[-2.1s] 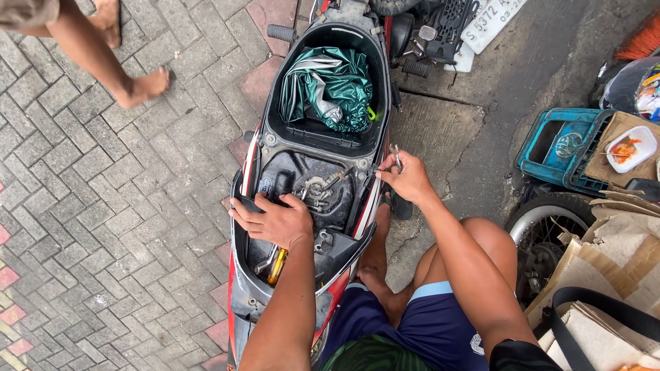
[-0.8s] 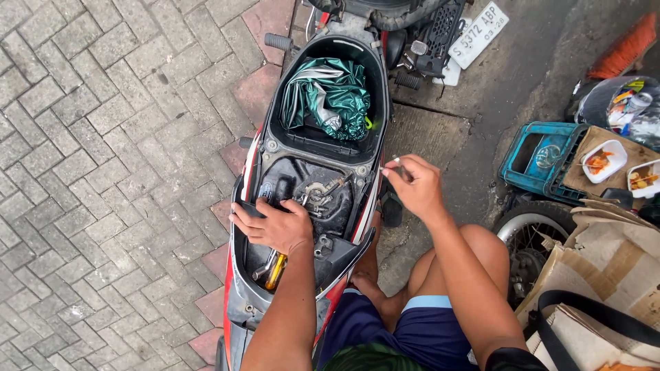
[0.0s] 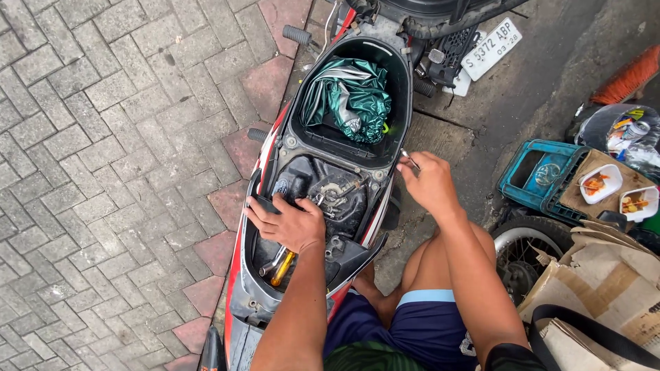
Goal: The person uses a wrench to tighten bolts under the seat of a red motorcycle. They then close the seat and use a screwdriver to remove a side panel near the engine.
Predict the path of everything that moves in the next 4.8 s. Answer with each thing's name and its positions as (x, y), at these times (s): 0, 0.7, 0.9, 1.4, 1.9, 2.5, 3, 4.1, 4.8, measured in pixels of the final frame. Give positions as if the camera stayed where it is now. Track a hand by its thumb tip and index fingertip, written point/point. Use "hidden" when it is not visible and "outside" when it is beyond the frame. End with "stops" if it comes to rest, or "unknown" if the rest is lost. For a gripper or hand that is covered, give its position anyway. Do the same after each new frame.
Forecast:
small silver wrench: (409, 161) (379, 148) (304, 140) hidden hidden (282, 126) (265, 92) (255, 106) (251, 149)
right hand: (402, 167)/(403, 164) (384, 150)/(376, 150) (312, 139)/(297, 132) (281, 134)/(292, 137) (283, 132)/(285, 134) (279, 117)/(286, 122) (250, 78)/(250, 86) (251, 95)/(253, 107) (248, 153)/(247, 155)

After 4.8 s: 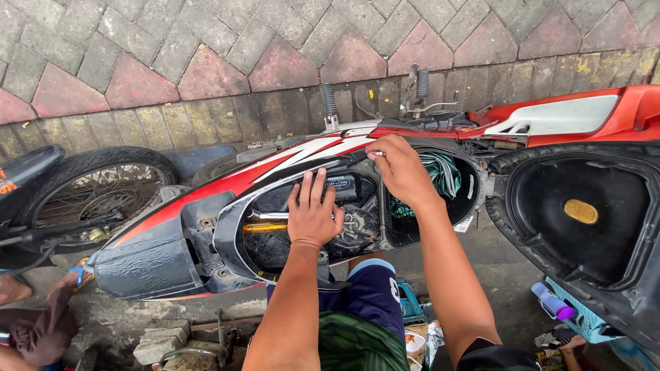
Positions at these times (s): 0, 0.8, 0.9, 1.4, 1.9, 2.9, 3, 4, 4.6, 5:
small silver wrench: (377, 154) (383, 153) (382, 152) (383, 152) (386, 149) (391, 142) (408, 146) (382, 141) stops
right hand: (373, 152)/(368, 150) (374, 147)/(374, 157) (370, 144)/(373, 159) (368, 142)/(379, 161) (425, 138)/(419, 167) (366, 134)/(380, 155) (382, 134)/(397, 155) (374, 150)/(385, 150) (378, 154)/(376, 151) (376, 151)/(376, 148)

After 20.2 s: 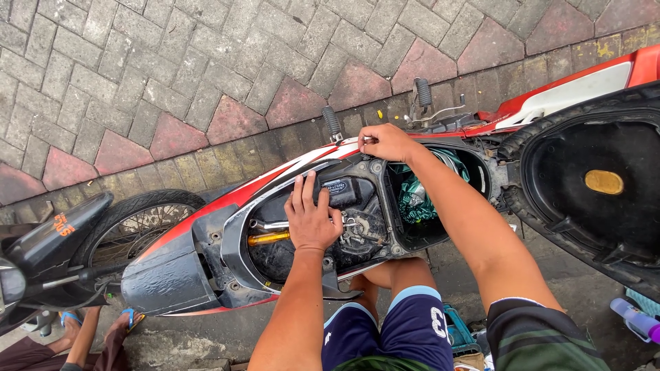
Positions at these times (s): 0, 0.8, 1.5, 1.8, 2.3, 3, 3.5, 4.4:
small silver wrench: (369, 140) (368, 139) (369, 138) (369, 138) (370, 137) (416, 210) (427, 301) (401, 188)
right hand: (361, 152)/(362, 148) (359, 152)/(368, 149) (362, 147)/(364, 146) (361, 146)/(364, 147) (360, 146)/(368, 147) (406, 201)/(408, 196) (418, 293)/(419, 286) (392, 189)/(391, 182)

